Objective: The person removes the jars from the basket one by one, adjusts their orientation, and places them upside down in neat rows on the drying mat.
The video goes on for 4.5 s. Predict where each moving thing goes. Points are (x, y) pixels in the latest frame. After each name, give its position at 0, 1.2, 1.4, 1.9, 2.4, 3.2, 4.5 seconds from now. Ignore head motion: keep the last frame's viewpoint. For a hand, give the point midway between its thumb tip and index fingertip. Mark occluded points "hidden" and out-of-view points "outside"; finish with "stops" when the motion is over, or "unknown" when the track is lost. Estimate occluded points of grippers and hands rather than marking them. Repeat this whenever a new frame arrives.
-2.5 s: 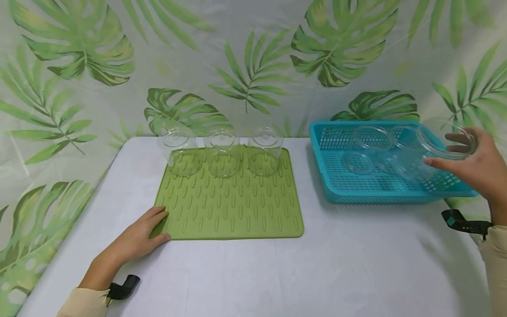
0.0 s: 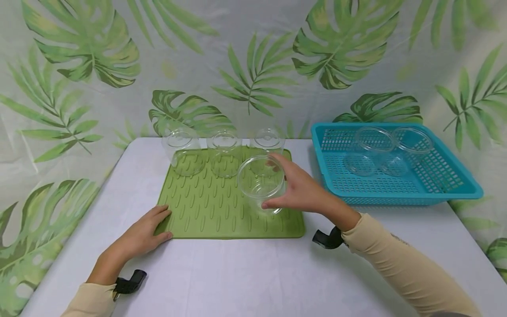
clear plastic jar: (263, 186) (254, 188) (251, 188) (253, 190) (253, 192) (253, 192) (252, 187)
left hand: (177, 221) (237, 183) (244, 180) (249, 184) (249, 188) (236, 187) (232, 182)
right hand: (267, 179) (257, 184) (254, 185) (252, 191) (255, 195) (266, 192) (276, 175)

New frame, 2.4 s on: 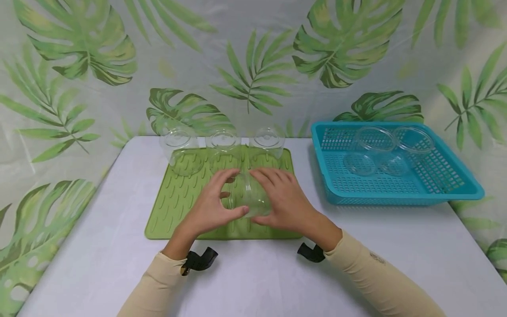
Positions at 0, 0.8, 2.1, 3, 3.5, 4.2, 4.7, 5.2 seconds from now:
clear plastic jar: (252, 193) (253, 193) (251, 187) (254, 187) (252, 185) (231, 185) (207, 190) (191, 188)
left hand: (248, 189) (235, 188) (231, 183) (175, 214) (167, 220) stops
right hand: (255, 196) (266, 192) (275, 175) (272, 177) (266, 175) (238, 177) (212, 179) (194, 176)

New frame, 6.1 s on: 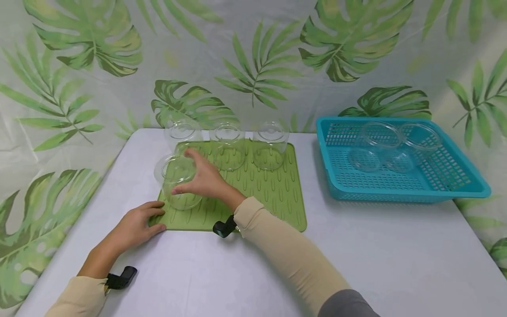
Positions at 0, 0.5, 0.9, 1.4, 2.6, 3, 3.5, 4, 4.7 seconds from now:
clear plastic jar: (375, 146) (375, 146) (375, 146) (375, 146) (375, 146) (375, 146) (372, 147) (362, 147) (360, 145)
right hand: (181, 169) (180, 170) (182, 170) (205, 173) (361, 135) (371, 129) (378, 131) (371, 133) (369, 134)

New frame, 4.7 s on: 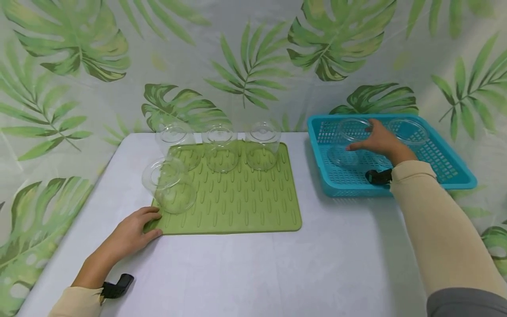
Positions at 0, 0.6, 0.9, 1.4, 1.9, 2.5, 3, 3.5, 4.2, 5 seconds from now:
clear plastic jar: (350, 143) (357, 127) (368, 116) (347, 145) (316, 161) (288, 175) (279, 183) (271, 183) (266, 180) (262, 186)
left hand: (167, 223) (167, 223) (166, 223) (167, 221) (167, 223) (167, 222) (163, 224) (127, 208) (222, 177) (258, 182)
right hand: (359, 132) (368, 116) (376, 108) (354, 139) (321, 157) (296, 170) (283, 174) (274, 178) (265, 178) (260, 186)

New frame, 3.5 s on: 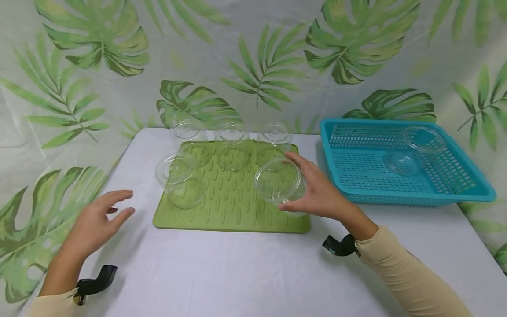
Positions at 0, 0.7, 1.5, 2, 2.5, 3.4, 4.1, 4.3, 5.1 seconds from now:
clear plastic jar: (281, 184) (277, 181) (272, 187) (271, 189) (275, 189) (271, 192) (275, 187) (277, 186) (279, 184)
left hand: (141, 201) (234, 176) (269, 182) (258, 186) (255, 180) (250, 183) (234, 212) (219, 224) (170, 218)
right hand: (285, 180) (276, 180) (270, 186) (282, 189) (288, 185) (289, 184) (294, 181) stops

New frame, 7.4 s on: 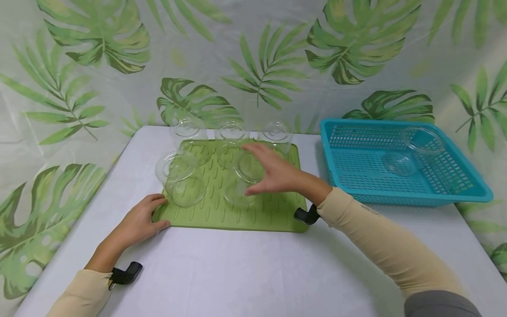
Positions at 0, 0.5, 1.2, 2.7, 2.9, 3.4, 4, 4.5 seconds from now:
clear plastic jar: (246, 177) (235, 178) stops
right hand: (246, 169) (237, 168) (228, 167) (227, 169) (229, 162) (261, 143) (327, 122) (370, 107)

